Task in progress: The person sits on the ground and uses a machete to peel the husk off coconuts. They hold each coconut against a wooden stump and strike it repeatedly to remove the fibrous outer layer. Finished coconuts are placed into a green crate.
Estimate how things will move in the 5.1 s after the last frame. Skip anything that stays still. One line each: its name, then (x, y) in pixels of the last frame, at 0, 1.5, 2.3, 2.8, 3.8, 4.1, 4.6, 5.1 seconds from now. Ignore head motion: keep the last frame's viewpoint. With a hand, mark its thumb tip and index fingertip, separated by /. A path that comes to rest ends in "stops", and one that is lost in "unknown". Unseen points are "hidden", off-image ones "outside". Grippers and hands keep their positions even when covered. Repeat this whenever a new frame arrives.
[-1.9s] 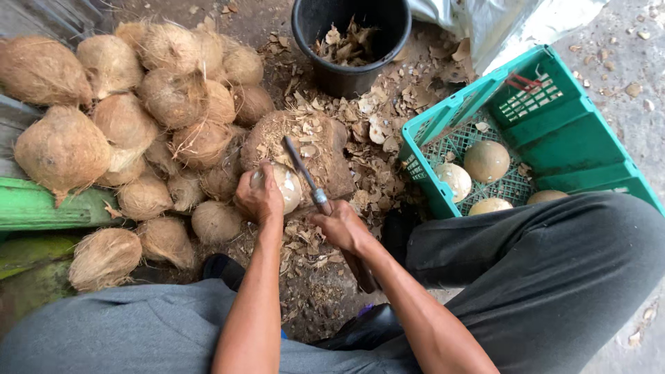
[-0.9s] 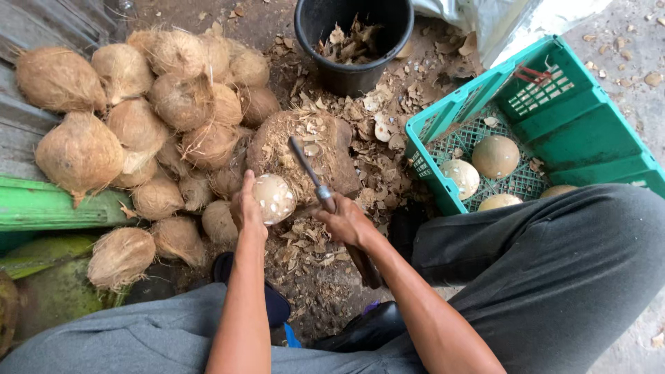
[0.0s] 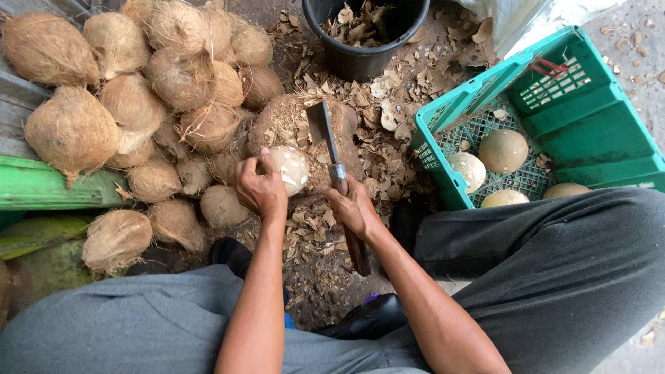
wooden-handled machete: (338, 175) (324, 188) (334, 181) (315, 195) (311, 195) (323, 189) stops
peeled tan coconut with white spots: (284, 171) (280, 171) (274, 175) stops
left hand: (266, 153)/(264, 166) (270, 143)/(273, 153) (269, 147)/(263, 155) (257, 147)/(268, 152) (255, 154)/(268, 164) (258, 152)/(266, 167) (257, 148)/(270, 148) (252, 146)/(268, 155)
right hand: (324, 188)/(333, 196) (314, 196)/(328, 209) (321, 191)/(322, 201) (308, 206)/(318, 210) (309, 200)/(314, 204) (316, 198)/(315, 207) (316, 201)/(307, 199) (320, 200)/(321, 207)

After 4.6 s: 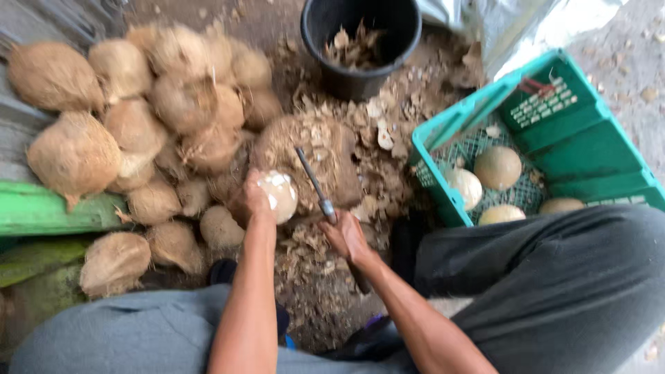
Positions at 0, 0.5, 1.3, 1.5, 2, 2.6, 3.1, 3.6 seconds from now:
left hand: (256, 169)/(269, 170) (251, 168)/(267, 176) (257, 172)/(267, 180) (258, 164)/(267, 177) (258, 168)/(265, 177) (256, 168)/(262, 180) (260, 173)/(275, 184) (272, 175)/(264, 186)
right hand: (316, 221)/(306, 219) (319, 220)/(320, 228) (301, 221)/(319, 232) (312, 221)/(315, 230) (321, 221)/(331, 228) (307, 227)/(321, 240) (308, 226)/(312, 233) (314, 227)/(327, 235)

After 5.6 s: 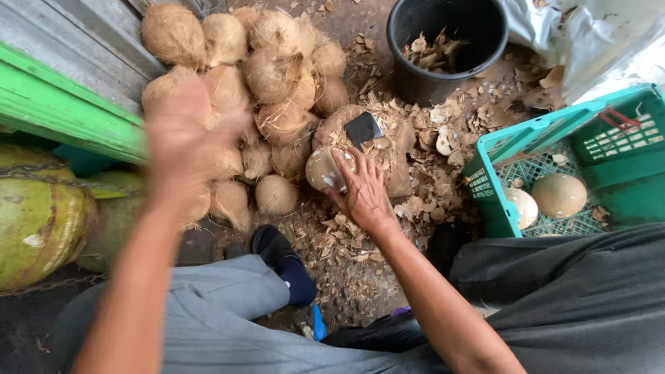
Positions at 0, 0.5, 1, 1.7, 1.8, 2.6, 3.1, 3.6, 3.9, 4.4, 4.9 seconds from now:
wooden-handled machete: (366, 140) (366, 140) (366, 140) (366, 140) (366, 140) (366, 140) (377, 174) (405, 155) (400, 177) (397, 177) (387, 191)
peeled tan coconut with white spots: (329, 170) (329, 167) (325, 175) (315, 184) (313, 185) (315, 180) (321, 173) (322, 171) (322, 170) (325, 175) (314, 182)
peeled reddish-brown coconut with white spots: hidden (80, 348) (300, 273) (573, 180) (576, 188) (529, 176) stops
left hand: (238, 131)/(194, 89) (75, 295)/(15, 283) (182, 272)/(140, 204) (595, 199)/(572, 147) (596, 213)/(579, 156) (319, 176)/(288, 156) (337, 192)/(305, 148) (340, 189)/(323, 154) (324, 156)/(320, 152) (320, 155)/(323, 161) (315, 163)/(301, 160)
right hand: (327, 190)/(336, 148) (328, 191)/(341, 150) (319, 198)/(333, 156) (308, 207)/(321, 167) (306, 208)/(319, 168) (318, 205)/(332, 162) (349, 199)/(369, 189) (372, 189)/(377, 181) (369, 199)/(373, 206) (370, 203)/(369, 212) (363, 211)/(368, 223)

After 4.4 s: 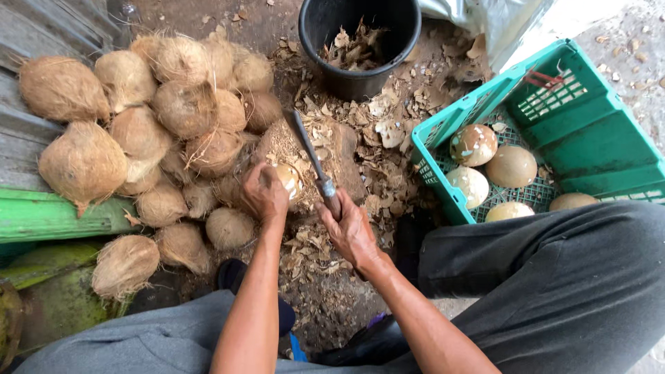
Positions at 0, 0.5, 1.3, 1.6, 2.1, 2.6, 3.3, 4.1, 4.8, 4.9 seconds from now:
wooden-handled machete: (326, 187) (328, 198) (320, 191) (318, 196) (314, 198) (316, 198) (330, 191) (330, 193) (330, 160) (330, 160)
peeled tan coconut with white spots: (277, 185) (268, 195) (272, 187) (276, 181) (273, 185) (263, 192) (276, 186) (273, 194) (16, 328) (16, 372)
left hand: (268, 166)/(272, 171) (263, 176)/(250, 176) (256, 166)/(266, 170) (258, 155)/(270, 171) (256, 158)/(260, 174) (260, 185)/(244, 171) (264, 154)/(261, 173) (277, 174)/(266, 173) outside outside
right hand: (325, 207)/(328, 215) (323, 214)/(332, 224) (319, 209)/(328, 216) (316, 211)/(326, 218) (313, 213)/(321, 222) (311, 217)/(319, 225) (323, 209)/(341, 221) (318, 204)/(329, 219) (332, 171)/(340, 180) (334, 170)/(340, 178)

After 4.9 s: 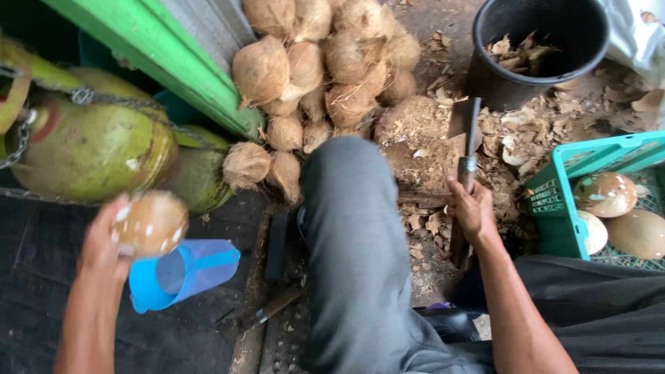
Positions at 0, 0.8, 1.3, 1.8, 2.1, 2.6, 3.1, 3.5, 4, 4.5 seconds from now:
wooden-handled machete: (467, 166) (459, 174) (448, 184) (408, 205) (528, 197) (467, 177) (451, 212) (444, 211) (436, 208) (443, 209)
peeled tan coconut with white spots: (152, 224) (150, 274) (150, 292) hidden hidden hidden hidden hidden hidden hidden
large fibrous coconut with pointed husk: (261, 70) (261, 70) (261, 70) (265, 80) (267, 84) (282, 69) (417, 162) (414, 165) (399, 168) (404, 170)
left hand: (123, 198)/(134, 197) (174, 260)/(138, 261) (223, 211)/(195, 195) (275, 132)/(240, 78) (272, 130)/(244, 67) (273, 122)/(259, 50) (402, 188)/(419, 132) (410, 161)/(373, 136) (390, 144)/(376, 141) (381, 144)/(379, 149)
right hand: (449, 180)/(451, 190) (442, 189)/(446, 199) (434, 201)/(440, 216) (404, 221)/(413, 232) (494, 208)/(494, 219) (450, 183)/(450, 193) (438, 221)/(447, 230) (433, 222)/(440, 233) (424, 217)/(432, 227) (436, 204)/(437, 221)

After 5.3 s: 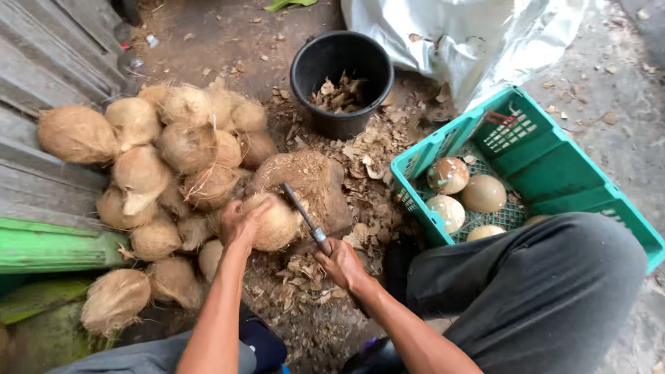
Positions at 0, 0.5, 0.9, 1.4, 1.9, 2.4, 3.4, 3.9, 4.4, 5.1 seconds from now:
wooden-handled machete: (319, 236) (357, 192) (358, 186) (320, 229) (341, 201) (342, 203) (335, 172) (320, 186) stops
left hand: (269, 207)/(246, 198) (261, 187)/(263, 193) (267, 194)/(266, 194) (283, 206)/(253, 189) (275, 195)/(272, 190) (274, 195)/(266, 194) (261, 211)/(261, 200) (263, 220)/(239, 210) (269, 200)/(242, 199) (284, 203)/(248, 200)
right hand: (316, 251)/(327, 258) (330, 213)/(337, 230) (336, 211)/(343, 229) (320, 249)/(326, 253) (332, 224)/(336, 234) (330, 229)/(340, 242) (337, 192)/(345, 197) (309, 200)/(316, 198) (298, 226)/(301, 221) (297, 256)/(296, 249)

